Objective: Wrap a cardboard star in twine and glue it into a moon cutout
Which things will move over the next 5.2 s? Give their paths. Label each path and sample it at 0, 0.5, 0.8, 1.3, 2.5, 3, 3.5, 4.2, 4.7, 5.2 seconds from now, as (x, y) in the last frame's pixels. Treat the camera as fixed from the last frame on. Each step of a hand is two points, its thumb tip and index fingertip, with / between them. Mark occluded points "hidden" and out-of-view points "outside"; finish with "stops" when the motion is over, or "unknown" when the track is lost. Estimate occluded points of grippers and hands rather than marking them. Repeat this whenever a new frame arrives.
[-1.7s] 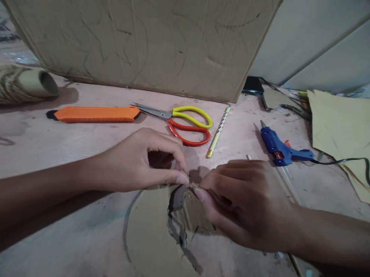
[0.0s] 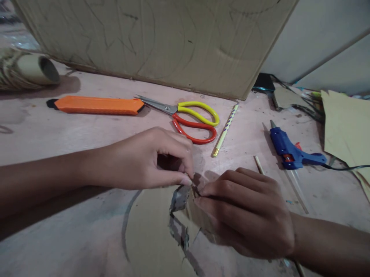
right hand: (211, 204)/(199, 209) (209, 204)/(199, 208) (207, 206)/(199, 209) (207, 205)/(196, 203) (208, 203)/(199, 205) (204, 202)/(197, 203) (204, 201)/(198, 202) (211, 207)/(201, 211) stops

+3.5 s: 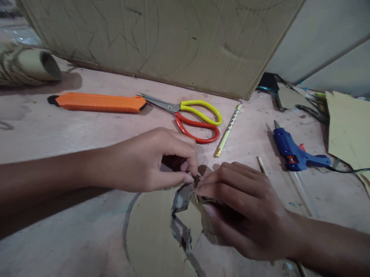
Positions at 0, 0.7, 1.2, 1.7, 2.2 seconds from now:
left hand: (189, 173)/(190, 182) (189, 173)/(188, 183) (189, 173)/(187, 183) (189, 173)/(188, 184) (184, 180)/(204, 171)
right hand: (207, 201)/(200, 202) (213, 207)/(203, 212) (214, 206)/(202, 212) (215, 207)/(204, 213) (312, 150)/(317, 139)

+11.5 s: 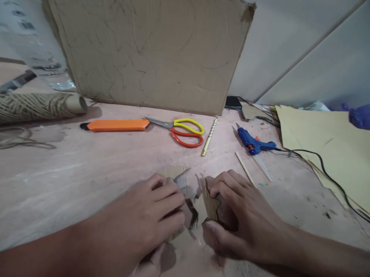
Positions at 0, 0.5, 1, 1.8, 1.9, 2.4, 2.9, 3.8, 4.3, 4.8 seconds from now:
short piece of twine: (201, 185) (187, 181) (189, 177) (188, 180) (188, 181) (188, 178) (188, 183) (188, 182) stops
cardboard star: (208, 206) (195, 204) (194, 201) stops
cardboard crescent moon: (169, 174) hidden hidden (173, 181) (173, 181) (174, 176) stops
right hand: (212, 218)/(212, 204) (203, 212)/(199, 195) (195, 186)/(195, 185) (193, 191)/(190, 187) (192, 190)/(190, 186) (190, 190)/(189, 184) (193, 190)/(181, 174) (193, 186)/(184, 174) (196, 183)/(187, 177) (196, 182)/(185, 177)

